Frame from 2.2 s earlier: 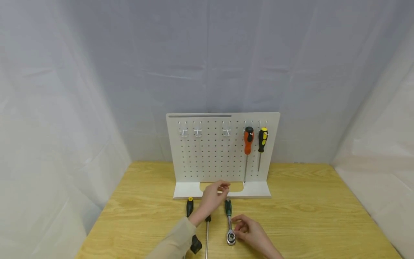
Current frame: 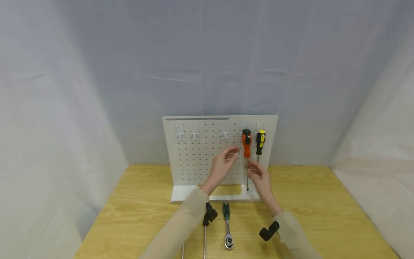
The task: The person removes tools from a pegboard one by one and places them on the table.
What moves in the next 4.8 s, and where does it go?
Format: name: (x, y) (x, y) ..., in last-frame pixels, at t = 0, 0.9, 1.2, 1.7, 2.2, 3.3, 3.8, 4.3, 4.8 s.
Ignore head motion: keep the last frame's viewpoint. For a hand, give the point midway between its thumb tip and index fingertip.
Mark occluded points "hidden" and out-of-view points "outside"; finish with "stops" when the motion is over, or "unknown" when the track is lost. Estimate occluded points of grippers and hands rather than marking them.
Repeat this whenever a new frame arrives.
orange-handled screwdriver: (247, 154) (247, 155) (249, 157) (249, 159) (251, 161) (252, 184) (251, 200) (250, 214) (251, 223)
left hand: (232, 150) (239, 146) (240, 148) (241, 149) (243, 151) (244, 165) (242, 179) (240, 193) (240, 201)
right hand: (241, 165) (241, 167) (241, 168) (242, 169) (243, 172) (245, 197) (245, 213) (245, 228) (246, 237)

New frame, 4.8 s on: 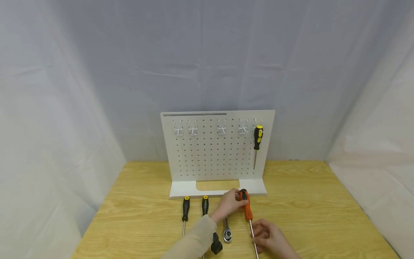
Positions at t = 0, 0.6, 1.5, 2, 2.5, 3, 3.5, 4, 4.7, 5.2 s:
left hand: (238, 196) (239, 197) (238, 197) (237, 197) (235, 193) (234, 183) (235, 170) (237, 160) (242, 145) (248, 140)
right hand: (245, 231) (244, 236) (243, 235) (243, 231) (248, 223) (253, 205) (261, 176) (259, 158) (250, 154) (249, 157)

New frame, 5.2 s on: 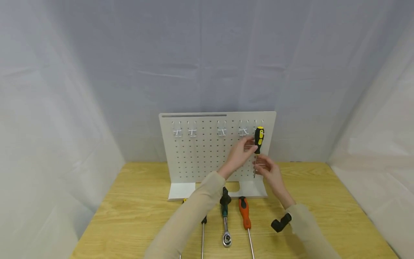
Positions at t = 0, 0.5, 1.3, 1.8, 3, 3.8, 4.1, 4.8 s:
short black and yellow screwdriver: (258, 149) (260, 151) (263, 153) (265, 155) (269, 179) (269, 203) (268, 210) (269, 221)
left hand: (249, 141) (252, 141) (255, 143) (257, 145) (262, 166) (259, 188) (258, 194) (259, 208)
right hand: (249, 159) (251, 161) (254, 163) (255, 165) (261, 189) (262, 214) (262, 221) (265, 233)

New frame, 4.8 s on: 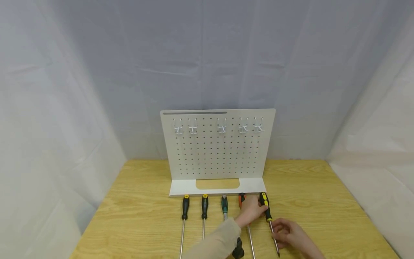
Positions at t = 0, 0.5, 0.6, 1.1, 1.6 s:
left hand: (258, 204) (258, 204) (257, 204) (257, 202) (255, 195)

